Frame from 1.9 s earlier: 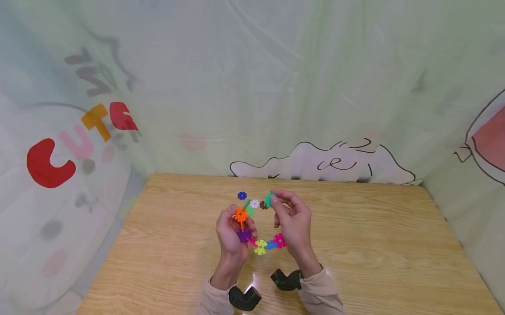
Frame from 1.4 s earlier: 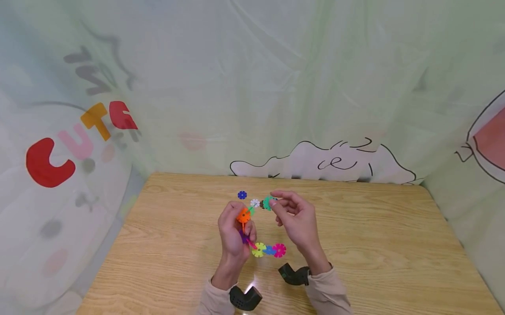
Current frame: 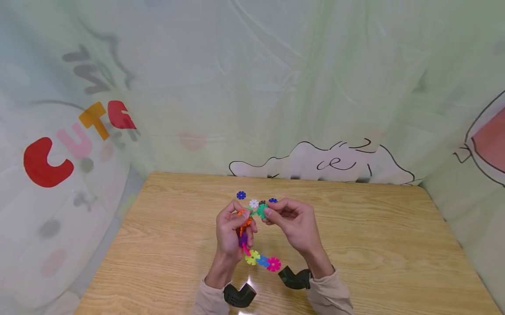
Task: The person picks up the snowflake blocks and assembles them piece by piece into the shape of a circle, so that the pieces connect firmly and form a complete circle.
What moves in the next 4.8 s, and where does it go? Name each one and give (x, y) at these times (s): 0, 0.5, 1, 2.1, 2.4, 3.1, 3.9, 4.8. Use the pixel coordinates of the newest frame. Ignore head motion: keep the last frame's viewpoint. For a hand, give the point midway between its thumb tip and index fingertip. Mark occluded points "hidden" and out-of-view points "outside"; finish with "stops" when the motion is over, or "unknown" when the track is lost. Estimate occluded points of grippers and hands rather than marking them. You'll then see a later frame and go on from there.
multicolored snowflake block chain: (243, 239) (242, 239) (238, 237) (241, 237) (239, 237) (241, 237) (238, 238) (231, 240)
teal snowflake block: (262, 211) (261, 212) (260, 206) (257, 205) (255, 204) (257, 206) (255, 207) (250, 209)
dark blue snowflake block: (272, 201) (272, 201) (272, 201) (287, 219) (279, 210) (264, 208) (260, 209) (257, 212)
left hand: (259, 214) (261, 213) (261, 208) (263, 205) (262, 206) (263, 208) (262, 209) (255, 207)
right hand: (278, 211) (277, 210) (298, 196) (294, 219) (293, 210) (279, 211) (276, 211) (286, 203)

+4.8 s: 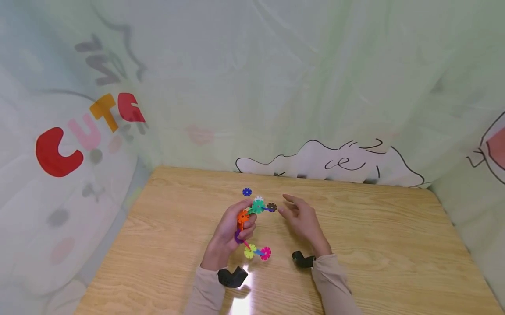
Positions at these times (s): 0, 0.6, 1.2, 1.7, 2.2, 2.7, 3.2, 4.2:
brown snowflake block: (271, 207) (272, 217) hidden hidden (283, 203) (278, 204) (283, 205) (290, 208)
left hand: (263, 205) (264, 207) (260, 203) (263, 204) (264, 204) (262, 203) (265, 210) (266, 216)
right hand: (292, 201) (285, 218) (281, 222) (285, 223) (294, 201) (291, 201) (295, 202) (301, 207)

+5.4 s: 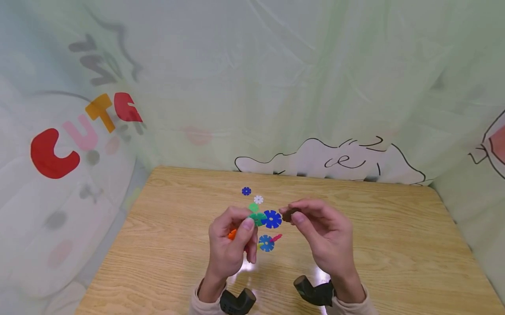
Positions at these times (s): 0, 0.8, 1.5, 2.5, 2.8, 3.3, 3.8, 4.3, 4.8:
teal snowflake block: (258, 220) (259, 221) (254, 214) (235, 199) (238, 199) (238, 200) (236, 200) (240, 204) (248, 207)
dark blue snowflake block: (271, 219) (272, 221) (267, 214) (250, 202) (251, 201) (253, 201) (250, 199) (250, 199) (256, 200)
brown snowflake block: (290, 214) (286, 219) (278, 210) (260, 201) (261, 200) (261, 201) (259, 197) (259, 196) (266, 199)
light green snowflake block: (253, 207) (253, 207) (253, 207) (253, 207) (257, 211) (262, 216) (271, 214) (287, 205) (278, 203)
left hand: (265, 222) (269, 223) (267, 216) (259, 198) (262, 197) (263, 199) (260, 197) (257, 194) (266, 197)
right hand: (303, 211) (301, 217) (290, 210) (266, 209) (270, 214) (271, 218) (282, 216) (293, 206) (288, 206)

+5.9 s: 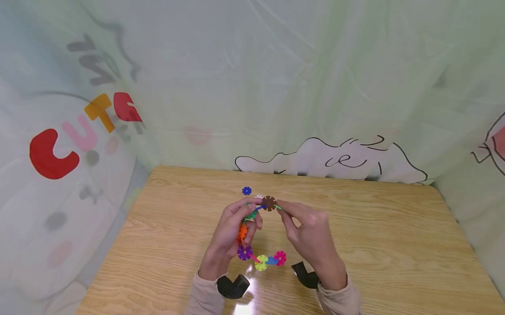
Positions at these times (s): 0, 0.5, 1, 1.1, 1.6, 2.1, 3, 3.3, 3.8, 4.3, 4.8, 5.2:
teal snowflake block: (250, 214) (251, 217) (246, 212) (246, 212) (246, 211) (245, 211) (233, 213) (229, 219) (228, 218) (230, 219) (228, 221) (224, 221)
dark blue snowflake block: (260, 208) (262, 210) (262, 212) (262, 212) (262, 212) (262, 211) (250, 215) (250, 218) (249, 219) (250, 220) (248, 223) (244, 222)
brown snowflake block: (269, 203) (269, 206) (269, 208) (269, 208) (269, 207) (268, 207) (258, 208) (257, 212) (257, 213) (259, 215) (257, 217) (254, 217)
light green snowflake block: (279, 207) (281, 211) (277, 211) (276, 211) (274, 209) (271, 209) (262, 205) (254, 206) (257, 205) (259, 210) stops
left hand: (271, 204) (273, 207) (274, 209) (275, 209) (275, 208) (274, 207) (264, 208) (262, 213) (261, 212) (262, 213) (261, 215) (256, 215)
right hand: (289, 207) (290, 206) (294, 213) (294, 213) (289, 213) (288, 213) (284, 217) (279, 224) (286, 221) (286, 226) (284, 228) (289, 228)

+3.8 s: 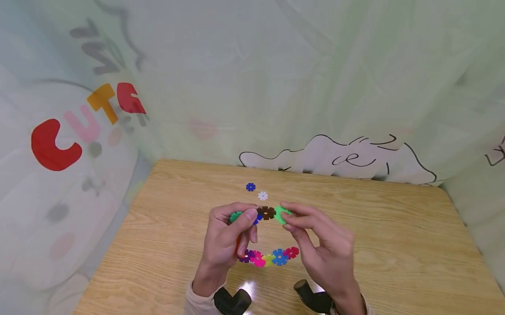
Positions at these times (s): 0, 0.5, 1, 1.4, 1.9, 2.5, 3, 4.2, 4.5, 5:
multicolored snowflake block chain: (247, 256) (247, 257) (247, 254) (247, 256) (248, 258) (250, 258) (251, 256) (238, 240) (242, 242) (260, 245)
teal snowflake block: (236, 218) (237, 219) (235, 221) (232, 221) (234, 223) (235, 225) (237, 219) (229, 207) (233, 210) (247, 210)
dark blue snowflake block: (257, 220) (259, 221) (257, 223) (252, 222) (256, 225) (257, 226) (259, 221) (238, 196) (242, 197) (254, 198)
brown snowflake block: (266, 214) (267, 216) (266, 218) (262, 217) (266, 219) (267, 221) (266, 216) (245, 191) (249, 192) (263, 192)
light green snowflake block: (282, 215) (282, 221) (280, 223) (283, 222) (284, 222) (282, 226) (278, 221) (257, 195) (261, 195) (274, 195)
white snowflake block: (263, 196) (263, 196) (263, 196) (263, 196) (263, 196) (263, 196) (263, 196) (277, 208) (288, 210) (312, 207)
left hand: (270, 212) (271, 213) (270, 215) (265, 215) (268, 218) (270, 218) (270, 213) (249, 193) (253, 194) (266, 195)
right hand: (295, 222) (295, 227) (294, 230) (299, 230) (298, 228) (296, 234) (290, 229) (285, 209) (295, 210) (313, 205)

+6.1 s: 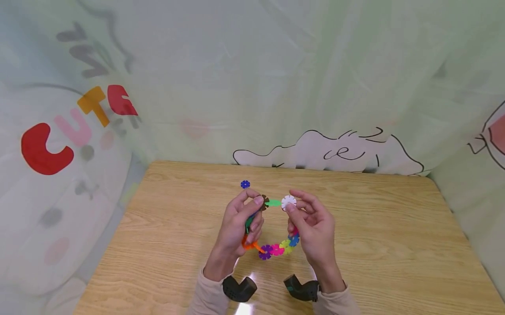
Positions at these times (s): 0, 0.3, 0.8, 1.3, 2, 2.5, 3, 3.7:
multicolored snowflake block chain: (266, 252) (265, 250) (263, 249) (265, 249) (256, 247) (245, 241) (246, 243) (248, 244)
teal snowflake block: (249, 222) (250, 225) hidden hidden (235, 221) (223, 215) stops
brown snowflake block: (263, 202) (265, 204) (264, 207) (264, 204) (253, 199) (237, 194) (240, 196) (241, 196)
light green snowflake block: (274, 203) (275, 205) (274, 208) (275, 206) (262, 200) (247, 195) (249, 196) (250, 197)
white snowflake block: (289, 203) (288, 204) (286, 206) (286, 204) (273, 200) (257, 194) (261, 196) (263, 197)
dark blue snowflake block: (245, 184) (245, 184) (245, 184) (245, 184) (245, 184) (245, 184) (245, 184) (272, 204)
left hand: (273, 202) (273, 205) (272, 210) (272, 207) (259, 200) (244, 197) stops
right hand: (300, 200) (300, 203) (298, 207) (298, 205) (310, 194) (292, 191) (259, 191) (277, 206)

